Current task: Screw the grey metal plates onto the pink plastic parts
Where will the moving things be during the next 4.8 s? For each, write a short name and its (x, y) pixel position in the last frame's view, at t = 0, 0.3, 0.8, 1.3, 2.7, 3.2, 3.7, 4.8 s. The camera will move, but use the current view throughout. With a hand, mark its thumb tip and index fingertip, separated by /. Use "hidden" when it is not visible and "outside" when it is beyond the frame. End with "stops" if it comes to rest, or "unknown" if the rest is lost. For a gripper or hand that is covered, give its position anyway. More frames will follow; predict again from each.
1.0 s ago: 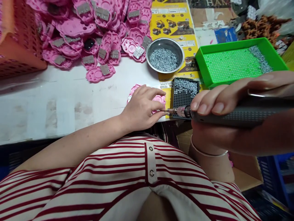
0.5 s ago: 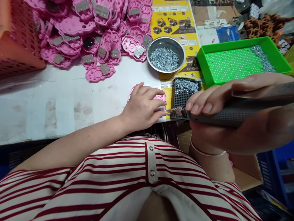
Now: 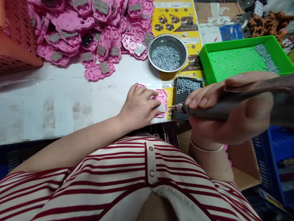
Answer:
grey electric screwdriver: hidden (233, 101) (234, 91) (245, 87) (252, 98) (237, 110) (232, 101) (232, 87)

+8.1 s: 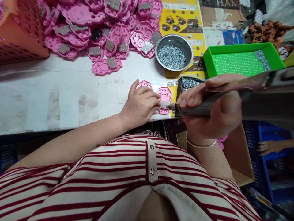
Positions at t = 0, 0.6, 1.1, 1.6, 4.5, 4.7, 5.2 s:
grey electric screwdriver: (243, 103) (246, 106) (238, 100) (235, 94) hidden (243, 104) (237, 111)
pink plastic part with grey plate: (144, 86) (144, 86) (144, 86) (144, 86) (144, 86) (144, 86) (143, 93)
left hand: (160, 104)/(159, 106) (159, 107)/(159, 109) (160, 108)/(160, 110) (161, 108)/(159, 109) (164, 111)/(164, 101) (156, 106)/(158, 90) (143, 96)/(145, 91)
right hand: (217, 93)/(199, 93) (221, 101)/(205, 87) (198, 100)/(192, 81) (187, 95)/(180, 86) unknown

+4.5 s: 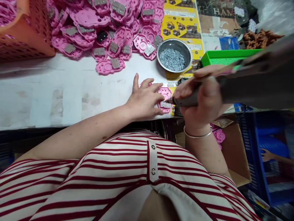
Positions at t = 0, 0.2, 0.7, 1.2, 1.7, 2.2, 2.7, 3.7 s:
grey electric screwdriver: hidden (236, 100) (231, 107) (230, 106) (229, 106) (227, 104) (229, 89) (245, 96)
pink plastic part with grey plate: (149, 85) (149, 85) (145, 93) (147, 93) (151, 96) (151, 96) (151, 98) (154, 98)
left hand: (164, 111)/(164, 101) (156, 106)/(159, 90) (144, 95)/(146, 91) (141, 101)/(146, 97) (149, 103)/(149, 101) (150, 104)/(152, 100) (152, 104)/(153, 101) (151, 104)/(150, 104)

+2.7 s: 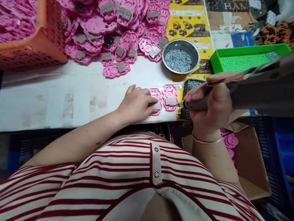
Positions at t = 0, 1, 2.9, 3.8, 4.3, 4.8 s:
grey electric screwdriver: (243, 93) (263, 101) (235, 93) (228, 83) (228, 79) (228, 81)
right hand: (217, 87)/(207, 78) (275, 89)/(257, 81) (206, 90)/(195, 79) (193, 83)/(186, 74) (193, 80)/(187, 72) unknown

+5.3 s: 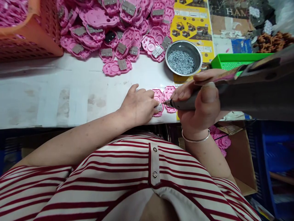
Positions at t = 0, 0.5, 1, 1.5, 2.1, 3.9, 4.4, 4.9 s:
grey electric screwdriver: (237, 92) (237, 92) (242, 86) (248, 80) (287, 83) (238, 111) (238, 98) (238, 89)
left hand: (154, 108)/(155, 106) (155, 107)/(155, 106) (156, 107)/(156, 106) (156, 107)/(154, 109) (157, 110)/(155, 109) (158, 115)/(156, 100) (157, 114)/(156, 104) (157, 113)/(154, 105)

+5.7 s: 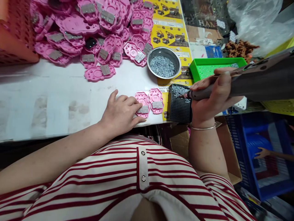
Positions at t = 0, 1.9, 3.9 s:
grey electric screwdriver: (246, 83) (215, 99) (186, 104)
right hand: (222, 77)/(216, 72) (201, 91)/(189, 77) (183, 80)/(171, 84)

